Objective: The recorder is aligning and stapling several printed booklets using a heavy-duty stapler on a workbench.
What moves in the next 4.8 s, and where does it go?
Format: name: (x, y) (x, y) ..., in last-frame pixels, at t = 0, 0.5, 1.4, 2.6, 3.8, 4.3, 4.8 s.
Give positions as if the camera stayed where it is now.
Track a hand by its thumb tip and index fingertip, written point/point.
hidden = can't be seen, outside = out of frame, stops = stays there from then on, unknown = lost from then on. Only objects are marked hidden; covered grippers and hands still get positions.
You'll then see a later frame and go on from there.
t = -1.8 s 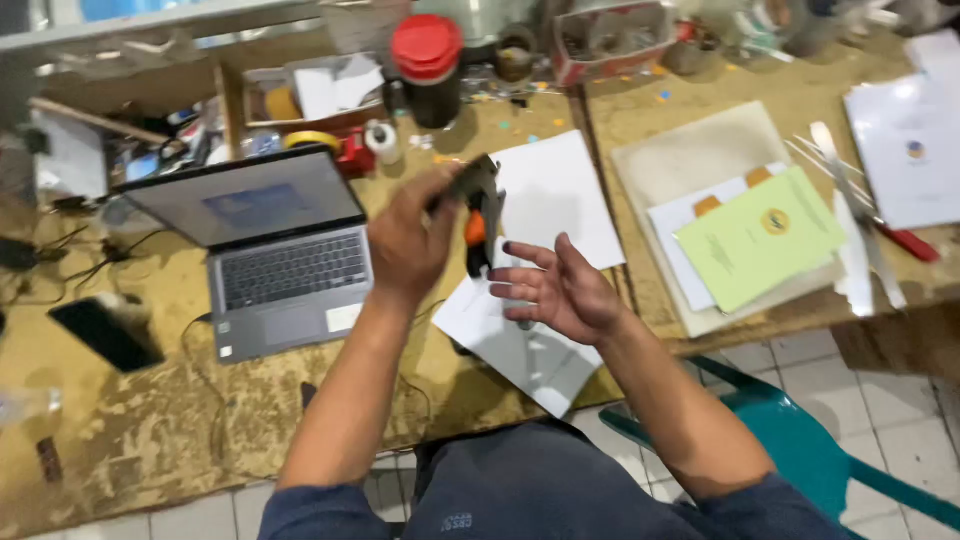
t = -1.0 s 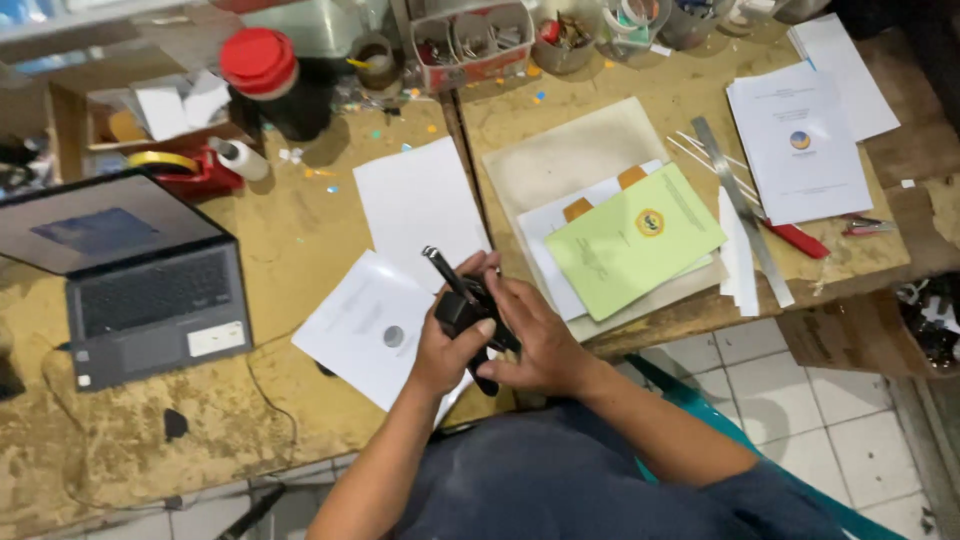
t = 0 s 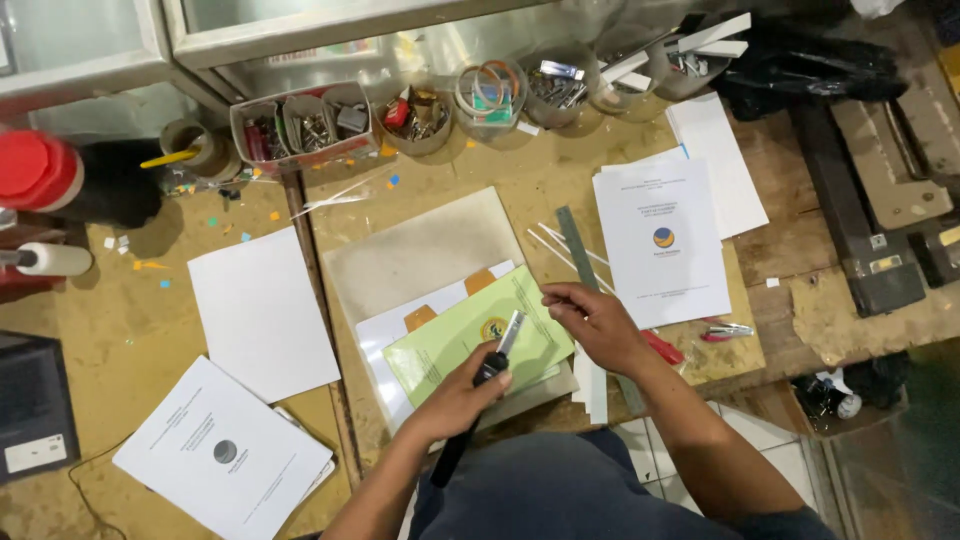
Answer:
black heavy-duty stapler: (474, 402) (496, 339) (481, 333) (481, 418) (421, 464) (501, 394) (602, 381)
left hand: (506, 376)/(501, 343) (507, 327)/(495, 320) (493, 320)/(485, 319) (531, 360)/(538, 329) (460, 370)/(443, 334) (506, 329)/(494, 327) (584, 331)/(571, 314)
right hand: (557, 313)/(543, 292) (569, 67)/(564, 71) (559, 74)/(560, 83) (563, 307)/(557, 299) (532, 411)/(519, 378) unknown

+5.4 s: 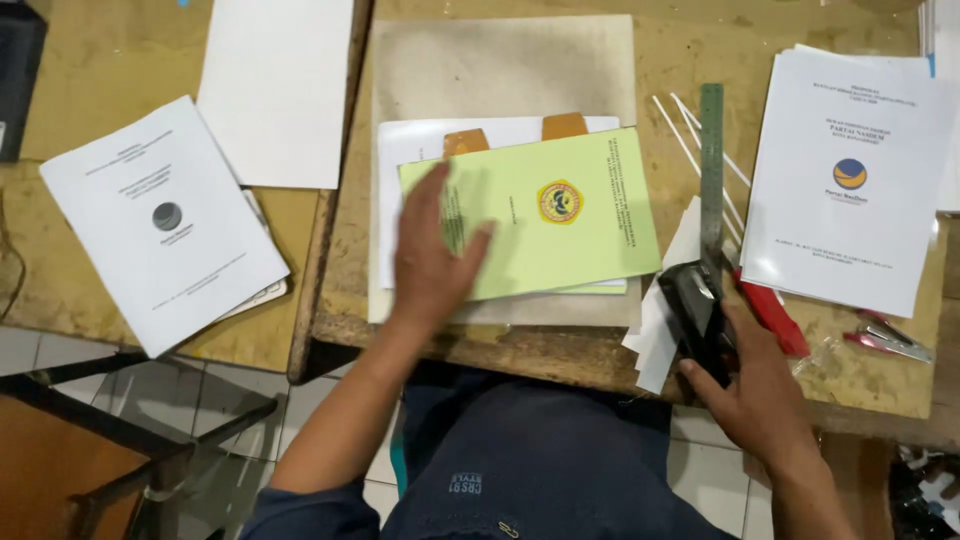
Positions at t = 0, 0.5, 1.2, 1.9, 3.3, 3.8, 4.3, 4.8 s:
black heavy-duty stapler: (701, 322) (663, 369) stops
green covers with tape tabs: (533, 213) (533, 213) (550, 223) (521, 257) (505, 268) (521, 254) (526, 245) (550, 230)
white booklet with gray logo: (502, 135) (502, 135) (524, 135) (509, 240) (504, 243) (519, 225) (526, 216) (566, 191)
left hand: (494, 229)/(452, 167) (402, 187)/(377, 168) (422, 218)/(389, 186) (389, 275)/(365, 248) (374, 273)/(296, 232) (396, 258)/(379, 230) (400, 263)/(378, 225) (505, 211)/(528, 194)
right hand: (689, 368)/(724, 307) (658, 249)/(692, 207) (654, 204)/(664, 181) (647, 242)/(671, 201) (639, 228)/(692, 143) (634, 234)/(645, 172) (632, 226)/(638, 188) (636, 216)/(660, 174)

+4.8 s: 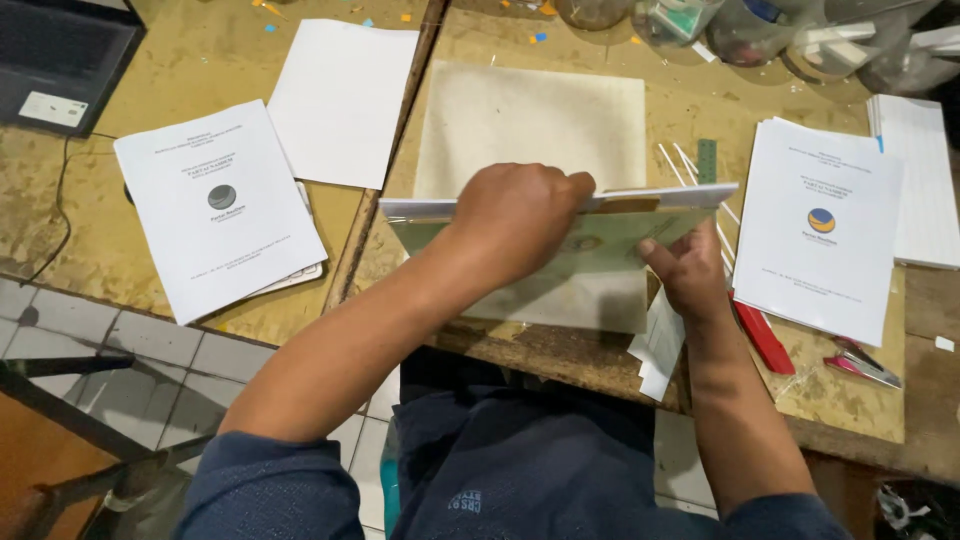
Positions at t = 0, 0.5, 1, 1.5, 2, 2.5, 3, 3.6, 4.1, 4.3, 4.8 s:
green covers with tape tabs: (578, 245) (528, 164) (514, 240) (512, 245) (514, 246) (511, 246) (530, 199) (614, 219) (606, 212) (554, 220) (556, 225)
white booklet with gray logo: (600, 202) (479, 240) (503, 203) (502, 209) (504, 210) (500, 210) (476, 273) (510, 197) (474, 193) (476, 191) (493, 192)
left hand: (553, 207)/(573, 195) (435, 223)/(414, 179) (428, 279)/(424, 250) (423, 280)/(424, 263) (427, 279)/(426, 263) (427, 282)/(422, 270) (450, 273)/(438, 226) (515, 251)/(504, 237) (508, 246)/(506, 218) (505, 246)/(505, 209) (509, 253)/(509, 219)
right hand: (647, 247)/(667, 216) (630, 204)/(634, 170) (571, 221)/(578, 211) (574, 227)/(582, 220) (579, 229)/(582, 218) (576, 229)/(581, 225) (626, 234)/(630, 203) (619, 255)/(627, 228) (809, 92)/outside (556, 199)/(559, 125) (582, 199)/(591, 177)

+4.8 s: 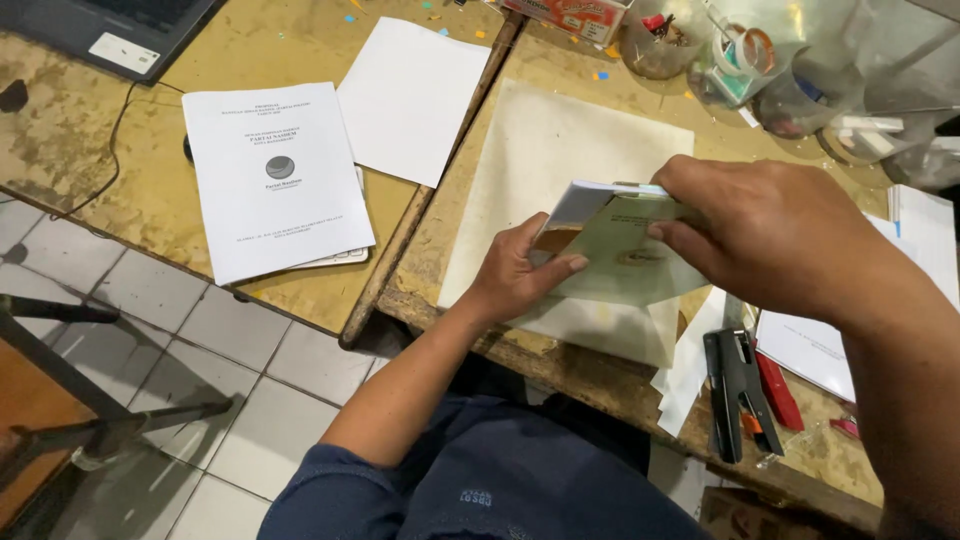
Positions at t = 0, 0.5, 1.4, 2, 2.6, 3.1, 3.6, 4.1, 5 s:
black heavy-duty stapler: (738, 393) (738, 393) (738, 393) (792, 398) (764, 304) outside (875, 194) (859, 197) (838, 197)
green covers with tape tabs: (638, 247) (670, 290) (550, 285) (552, 303) (576, 307) (637, 308) (643, 313) stops
white booklet with gray logo: (582, 206) (682, 221) (558, 211) (564, 233) (593, 232) (677, 248) (601, 261) stops
left hand: (582, 267)/(585, 235) (539, 283)/(541, 269) (464, 273)/(456, 261) (466, 290)/(458, 283) (492, 295)/(490, 284) (553, 299)/(554, 282) (573, 307)/(578, 286) (574, 308)/(577, 289) (577, 311)/(577, 295)
right hand: (674, 227)/(687, 209) (790, 281)/(791, 242) (774, 383)/(801, 366) (783, 442)/(852, 408) (772, 300)/(776, 273) outside outside/(926, 92) (957, 161)/(890, 99) (913, 162)/(862, 109)

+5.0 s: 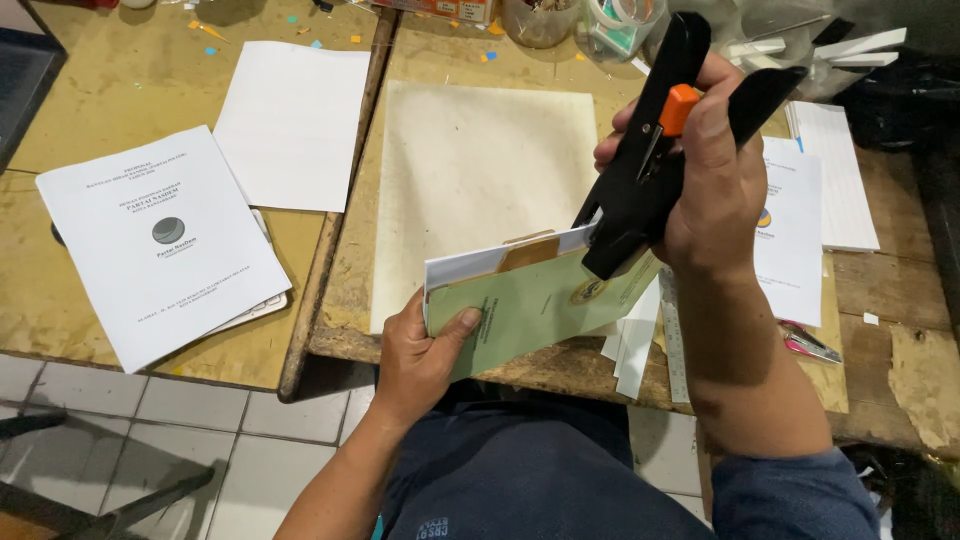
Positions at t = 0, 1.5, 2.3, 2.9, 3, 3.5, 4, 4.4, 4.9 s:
black heavy-duty stapler: (667, 150) (765, 139) (755, 148) (753, 152) (753, 152) (791, 114) (678, 141) (639, 158) (630, 163)
green covers with tape tabs: (540, 305) (522, 315) (523, 317) (522, 319) (522, 319) (546, 294) (570, 276) (550, 283) (549, 286)
white booklet with gray logo: (487, 261) (548, 255) (549, 257) (548, 258) (548, 258) (578, 235) (537, 230) (531, 242) (531, 245)
left hand: (475, 315)/(474, 297) (430, 332)/(425, 320) (430, 335)/(425, 318) (430, 334)/(425, 322) (430, 335)/(426, 324) (461, 313)/(463, 294) (537, 273)/(533, 255) stops
right hand: (720, 101)/(675, 53) (832, 93)/(792, 29) (814, 91)/(777, 43) (802, 97)/(769, 50) (797, 98)/(767, 51) (913, 38)/(847, 1) (841, 114)/outside (756, 129)/outside (741, 132)/outside

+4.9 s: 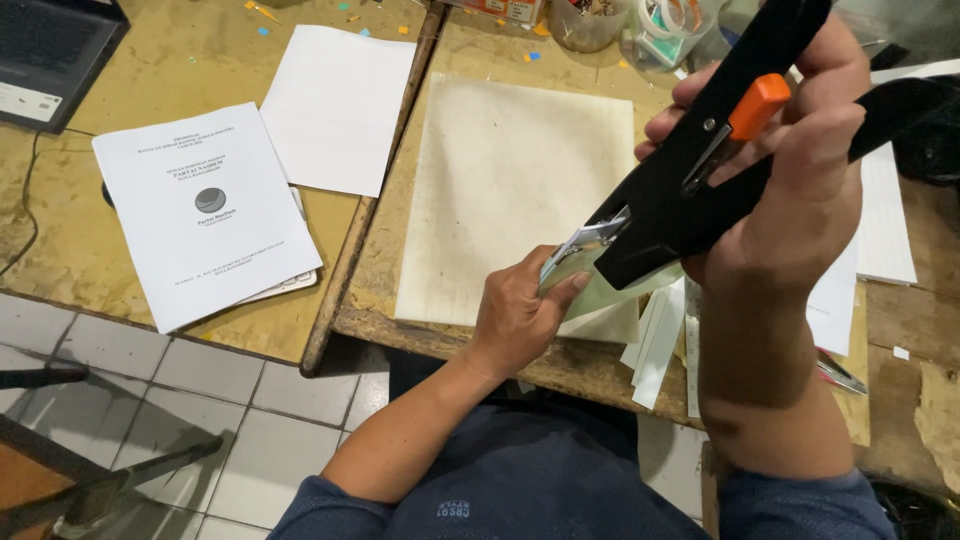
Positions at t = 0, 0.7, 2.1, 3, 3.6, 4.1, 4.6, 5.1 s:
black heavy-duty stapler: (720, 158) (865, 185) (680, 313) hidden hidden hidden hidden hidden
green covers with tape tabs: (593, 285) (585, 268) (512, 272) (629, 320) (632, 312) (579, 256) (549, 222) (516, 256)
white booklet with gray logo: (578, 243) (603, 192) (428, 247) (411, 284) (185, 211) (264, 206) (276, 211) (276, 211)
white booklet with gray logo: (209, 212) (209, 212) (209, 212) (209, 212) (209, 212) (209, 212) (145, 220) outside
left hand: (587, 275)/(582, 252) (503, 269)/(504, 255) (419, 275)/(420, 270) (345, 310)/(350, 305) (138, 278)/(125, 263) (186, 223)/(169, 226) (114, 231)/(109, 227) outside
right hand: (840, 133)/(777, 1) (936, 149)/(894, 114) (564, 306)/(561, 274) (686, 339)/(677, 312) (689, 335)/(686, 312) (632, 271)/(624, 255) (595, 243)/(593, 222) (576, 270)/(578, 242)

